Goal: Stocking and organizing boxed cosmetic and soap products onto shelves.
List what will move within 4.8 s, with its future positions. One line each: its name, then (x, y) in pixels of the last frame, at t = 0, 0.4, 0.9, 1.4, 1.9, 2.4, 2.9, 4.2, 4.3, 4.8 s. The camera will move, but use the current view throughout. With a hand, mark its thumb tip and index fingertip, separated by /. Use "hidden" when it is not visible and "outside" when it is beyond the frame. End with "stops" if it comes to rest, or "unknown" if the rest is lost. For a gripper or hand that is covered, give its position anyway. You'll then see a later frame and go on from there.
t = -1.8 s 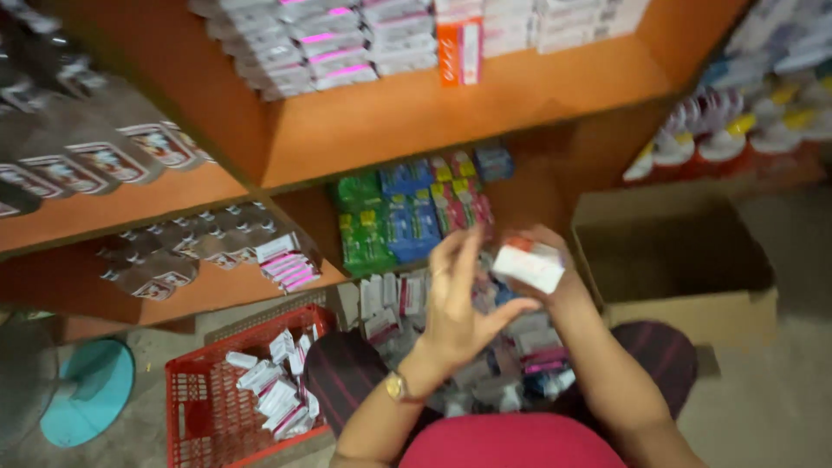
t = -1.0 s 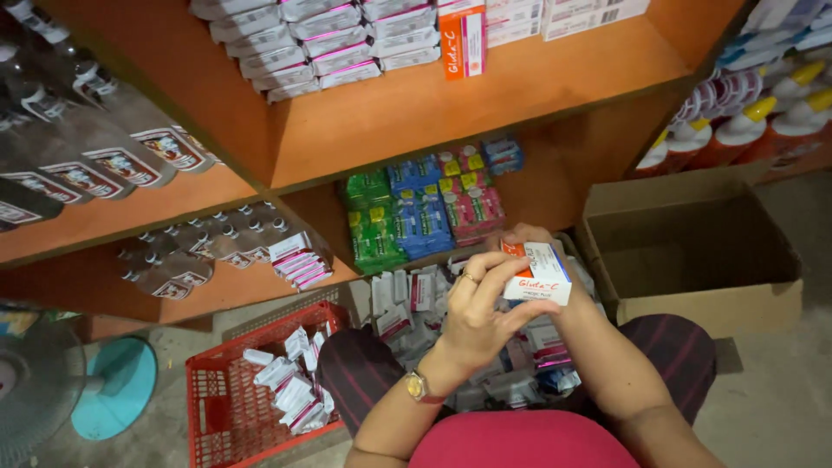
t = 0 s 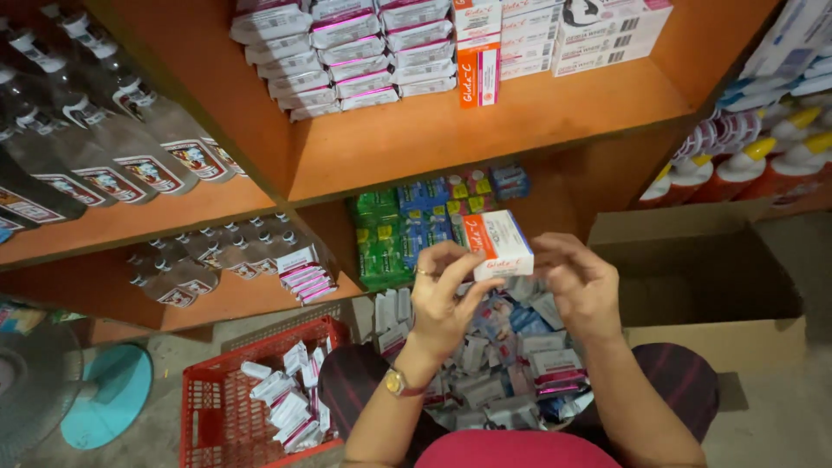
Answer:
orange and white Gluta-C box: (497, 244) (501, 196) outside outside outside outside (469, 1) hidden hidden hidden
left hand: (500, 283)/(480, 257) (485, 238)/(480, 212) (450, 24)/outside outside outside outside (419, 246)/(412, 230) (515, 379)/(509, 382) (528, 374)/(521, 375) (550, 363)/(539, 366)
right hand: (549, 271)/(544, 241) (533, 230)/(537, 209) (501, 12)/outside outside outside outside (602, 186)/(608, 173) (597, 331)/(607, 329) (594, 331)/(609, 329) (580, 331)/(605, 338)

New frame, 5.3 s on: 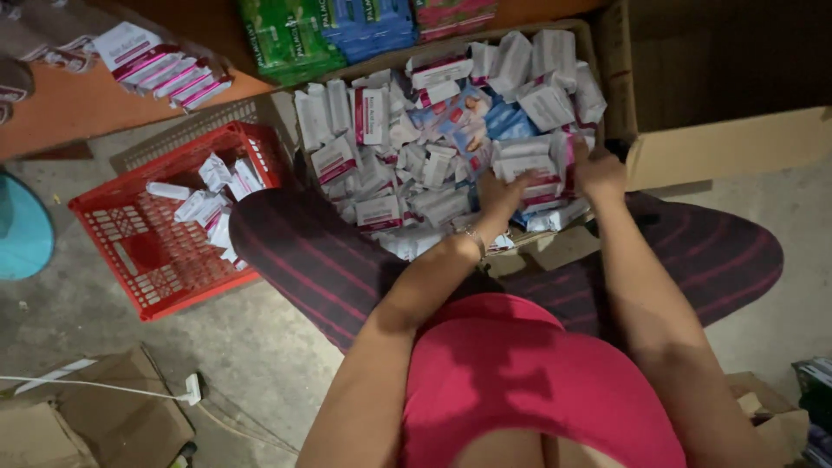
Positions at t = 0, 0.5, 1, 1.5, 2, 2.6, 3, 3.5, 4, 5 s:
white and pink soap pack: (573, 149) (528, 122) (573, 110) (583, 113) (595, 108) (520, 151) (538, 136) (529, 128) (549, 104) (561, 157)
white and pink soap pack: (526, 174) (424, 138) (411, 168) stops
white and pink soap pack: (483, 237) (483, 237) (483, 237) (485, 215) (356, 133) (473, 195) (472, 213) stops
left hand: (536, 175)/(507, 166) (431, 136)/(398, 127) (489, 231)/(478, 192) (483, 226)/(484, 196) (369, 138)/(330, 109) (480, 192)/(454, 159) (474, 302)/(478, 294) (462, 319)/(452, 298) (459, 259)/(449, 256) (344, 150)/(353, 132)
right hand: (575, 142)/(588, 157) (537, 123)/(534, 116) (579, 106)/(576, 100) (591, 106)/(586, 92) (621, 91)/(615, 78) (526, 148)/(530, 137) (539, 130)/(540, 127) (530, 124)/(534, 117) (551, 105)/(552, 93) (569, 159)/(568, 148)

